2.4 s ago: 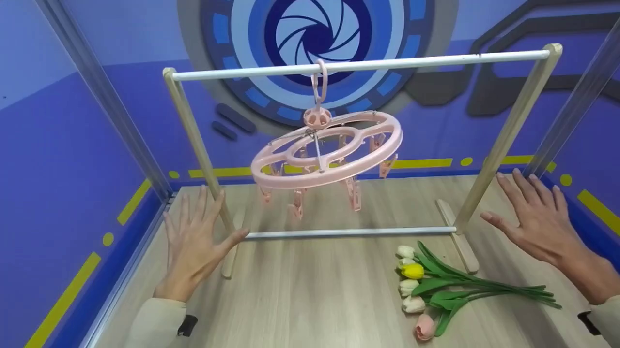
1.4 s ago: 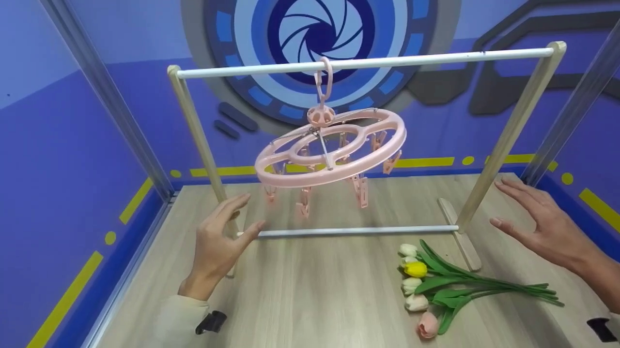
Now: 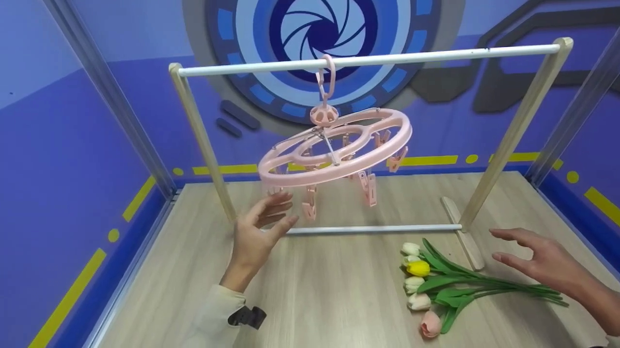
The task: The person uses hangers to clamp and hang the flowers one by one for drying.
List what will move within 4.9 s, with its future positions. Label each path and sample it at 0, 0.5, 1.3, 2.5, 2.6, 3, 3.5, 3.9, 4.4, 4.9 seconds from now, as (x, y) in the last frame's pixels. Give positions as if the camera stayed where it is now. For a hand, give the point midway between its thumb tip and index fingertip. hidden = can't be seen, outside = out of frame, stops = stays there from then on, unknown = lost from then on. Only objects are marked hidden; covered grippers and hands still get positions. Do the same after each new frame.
yellow tulip: (473, 279) (473, 279) (473, 279) (475, 265) (475, 262) (468, 252) (449, 246) (435, 243) (425, 241) (405, 237)
left hand: (296, 209) (304, 206) (312, 204) (311, 212) (311, 212) (313, 210) (316, 212) (317, 212) (326, 215) (332, 216)
right hand: (492, 246) (489, 261) (492, 275) (499, 269) (502, 266) (494, 258) (473, 251) (461, 248) (447, 246) (432, 240)

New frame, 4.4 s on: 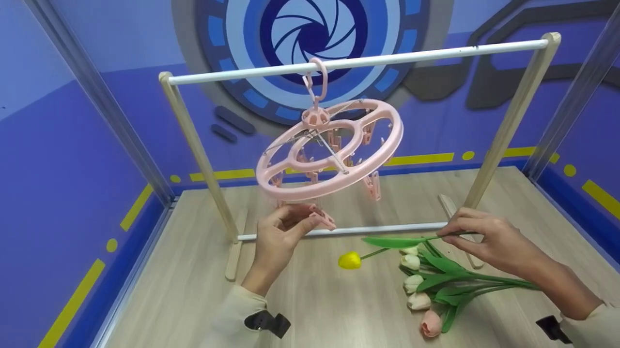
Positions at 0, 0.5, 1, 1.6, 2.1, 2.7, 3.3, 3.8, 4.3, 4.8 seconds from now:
yellow tulip: (421, 241) (401, 238) (388, 235) (378, 233) (368, 228) (365, 228) (363, 227) (363, 227) (364, 228) (377, 223)
left hand: (321, 218) (327, 219) (337, 218) (346, 218) (346, 219) (344, 221) (347, 221) (347, 221) (334, 220) (298, 225)
right hand: (444, 244) (428, 239) (413, 236) (396, 233) (385, 230) (377, 231) (373, 231) (370, 231) (376, 231) (395, 225)

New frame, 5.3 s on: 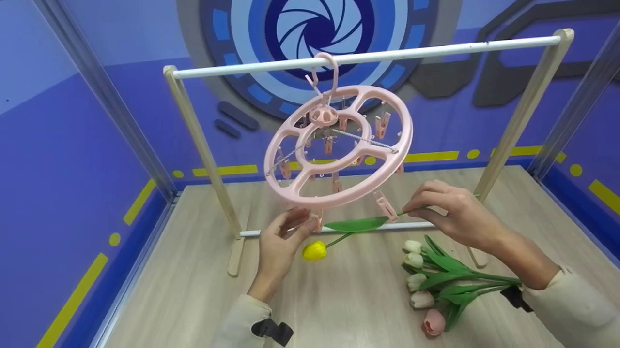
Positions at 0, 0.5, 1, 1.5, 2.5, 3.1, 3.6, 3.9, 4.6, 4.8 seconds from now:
yellow tulip: (392, 217) (394, 213) (389, 209) (391, 209) (390, 213) (381, 205) stops
right hand: (412, 218) (412, 216) (417, 212) (434, 200) (472, 221) (479, 250) (487, 266) (491, 278) (495, 278) (496, 272)

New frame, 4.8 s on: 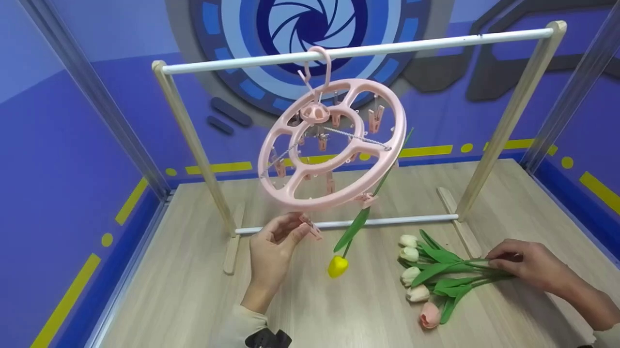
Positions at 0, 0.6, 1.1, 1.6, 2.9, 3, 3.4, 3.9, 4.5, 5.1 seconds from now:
white tulip: (463, 264) (446, 256) (427, 263) (394, 253) (371, 237) (370, 236) (367, 235) (366, 236) (366, 237) (378, 234)
left hand: (309, 225) (314, 225) (322, 226) (334, 228) (350, 227) (350, 227) (350, 227) (349, 227) (350, 227) (317, 230)
right hand: (490, 264) (471, 257) (447, 262) (417, 252) (382, 239) (380, 239) (377, 238) (377, 239) (377, 240) (389, 237)

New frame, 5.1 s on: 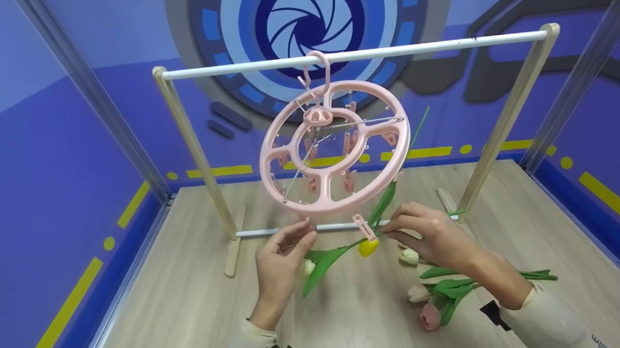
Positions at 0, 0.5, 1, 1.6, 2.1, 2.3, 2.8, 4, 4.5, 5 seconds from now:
pink round clip hanger: (332, 145) (331, 146) (334, 146) (331, 148) (326, 153) stops
white tulip: (376, 236) (379, 230) (382, 227) (387, 226) (390, 219) (390, 216) (399, 208) (387, 210) stops
left hand: (316, 232) (306, 228) (321, 223) (321, 227) (322, 233) (325, 237) stops
right hand: (388, 239) (399, 234) (405, 232) (407, 231) (413, 224) (418, 219) (452, 198) (481, 239) (494, 261) (500, 278)

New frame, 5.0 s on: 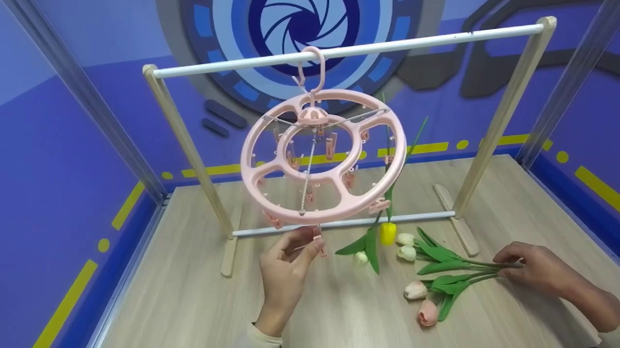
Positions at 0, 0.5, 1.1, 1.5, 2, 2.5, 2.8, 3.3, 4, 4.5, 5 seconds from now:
white tulip: (463, 265) (463, 265) (463, 261) (459, 259) (435, 276) (411, 282) (395, 278) (375, 261) (368, 245) stops
left hand: (323, 238) (322, 238) (320, 238) (319, 238) (326, 236) (335, 238) (342, 240) (350, 239) stops
right hand: (497, 273) (500, 276) (503, 268) (498, 261) (466, 272) (437, 278) (422, 272) (403, 256) (387, 245) stops

